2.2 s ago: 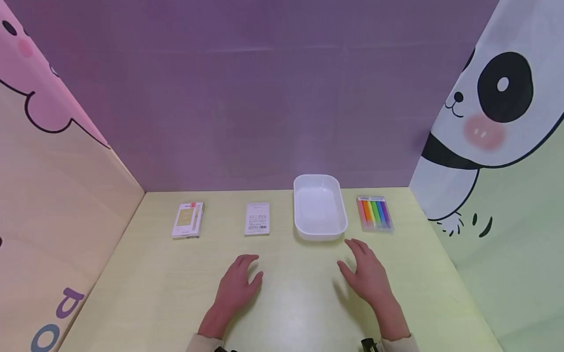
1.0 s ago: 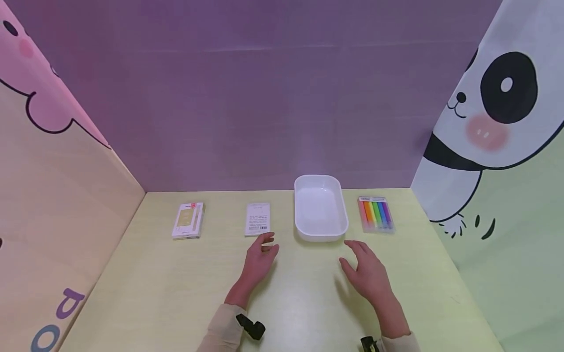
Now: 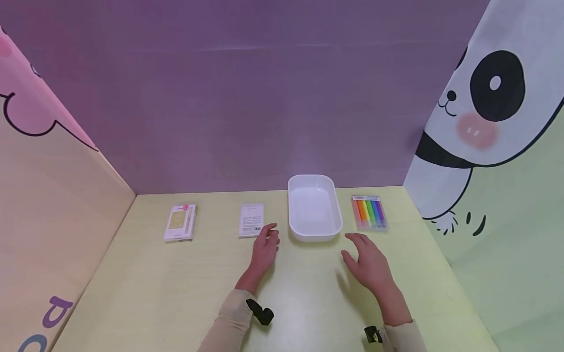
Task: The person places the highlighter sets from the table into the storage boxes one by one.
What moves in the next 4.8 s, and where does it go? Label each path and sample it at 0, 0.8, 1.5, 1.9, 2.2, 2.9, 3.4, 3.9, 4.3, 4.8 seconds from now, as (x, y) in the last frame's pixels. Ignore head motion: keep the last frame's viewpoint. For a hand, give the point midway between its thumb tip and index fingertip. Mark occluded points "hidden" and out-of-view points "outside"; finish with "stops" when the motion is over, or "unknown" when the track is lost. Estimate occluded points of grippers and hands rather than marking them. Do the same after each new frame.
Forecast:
left hand: (269, 226) (271, 210) (278, 200) (281, 198) stops
right hand: (334, 242) (342, 226) (346, 219) (344, 220) (343, 219) (343, 213) (344, 210) (345, 207) (346, 213) (349, 214)

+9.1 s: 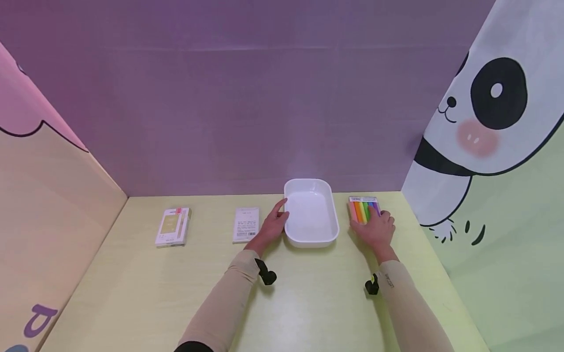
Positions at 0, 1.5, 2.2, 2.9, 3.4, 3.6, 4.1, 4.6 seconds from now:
rainbow highlighter pack: (365, 212) (357, 201) (351, 197) (341, 195) (333, 194) (329, 194) (319, 195) (313, 199)
right hand: (352, 212) (344, 201) (338, 199) (328, 198) (320, 197) (317, 197) (308, 198) (302, 201)

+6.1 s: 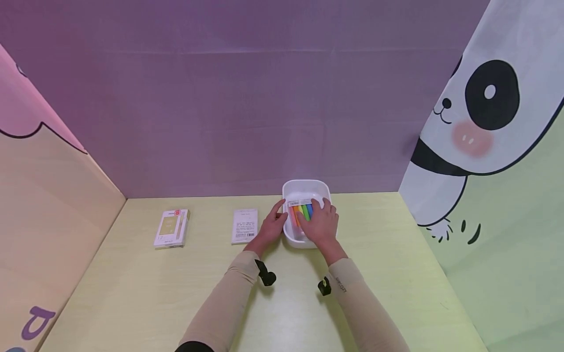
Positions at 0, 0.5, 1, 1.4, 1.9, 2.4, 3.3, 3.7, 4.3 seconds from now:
right hand: (298, 206) (300, 207) (308, 208) (315, 208) (319, 208) stops

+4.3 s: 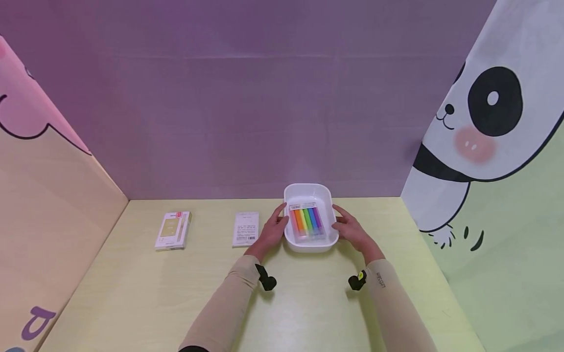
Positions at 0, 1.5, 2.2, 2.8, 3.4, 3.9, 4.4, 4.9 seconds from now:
left hand: (280, 208) (267, 215) (248, 225) (246, 228) (245, 231) stops

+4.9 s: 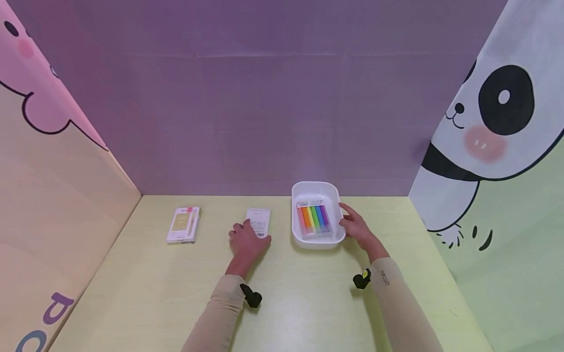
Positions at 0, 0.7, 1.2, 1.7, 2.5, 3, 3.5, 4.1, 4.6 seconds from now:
small white box with printed text: (257, 223) (261, 217) (266, 210) (276, 206) (290, 199) (297, 198) (303, 197) (309, 199) (313, 202)
left hand: (251, 228) (254, 221) (260, 215) (268, 211) (281, 205) (288, 204) (293, 203) (299, 206) (303, 207)

